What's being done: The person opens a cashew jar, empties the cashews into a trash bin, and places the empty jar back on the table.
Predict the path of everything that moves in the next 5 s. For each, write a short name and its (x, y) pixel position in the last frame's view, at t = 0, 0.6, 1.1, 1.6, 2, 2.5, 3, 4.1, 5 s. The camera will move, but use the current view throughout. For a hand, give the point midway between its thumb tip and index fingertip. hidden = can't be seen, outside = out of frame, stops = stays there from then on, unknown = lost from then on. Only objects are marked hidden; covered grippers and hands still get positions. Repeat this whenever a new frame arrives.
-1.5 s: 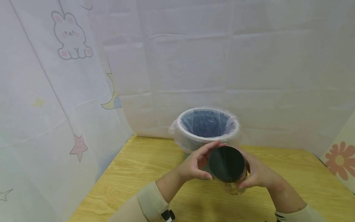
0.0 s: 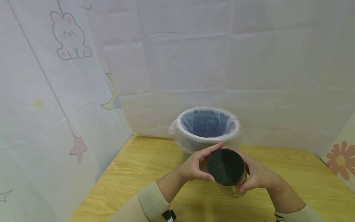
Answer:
clear jar of cashews: (232, 186) (232, 186) (231, 183) (232, 179) (232, 177) (232, 175) (232, 173) (236, 164) (241, 163)
black jar lid: (226, 167) (226, 168) (225, 165) (225, 161) (224, 160) (223, 158) (220, 155) (199, 154) (197, 167)
left hand: (222, 161) (226, 165) (223, 165) (225, 162) (223, 160) (221, 157) (218, 155) (198, 153) (195, 165)
right hand: (235, 169) (235, 169) (234, 169) (234, 167) (233, 166) (233, 165) (233, 164) (241, 163) (246, 162)

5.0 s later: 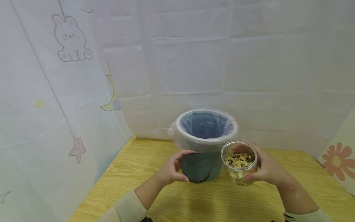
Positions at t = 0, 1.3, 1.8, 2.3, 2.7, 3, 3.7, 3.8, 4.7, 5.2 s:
black jar lid: (196, 168) (196, 180) (197, 187) (197, 192) (198, 193) (199, 194) (199, 196) (199, 197) (201, 199) (201, 199)
left hand: (194, 166) (198, 179) (200, 187) (201, 192) (201, 193) (200, 193) (200, 193) (200, 192) (200, 191) (202, 184)

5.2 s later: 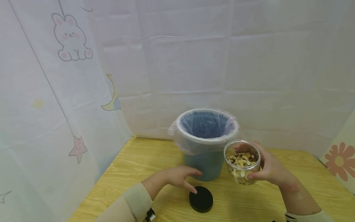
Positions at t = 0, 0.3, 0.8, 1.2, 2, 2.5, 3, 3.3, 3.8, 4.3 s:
clear jar of cashews: (242, 162) (243, 162) (245, 162) (246, 161) (248, 159) (253, 149) (259, 135) (258, 127) (255, 121) (252, 115)
left hand: (203, 184) (206, 180) (203, 162) (198, 146) (198, 143) (197, 140) stops
right hand: (247, 161) (247, 161) (249, 161) (250, 160) (252, 158) (257, 146) (263, 133) (262, 124) (256, 118) (254, 113)

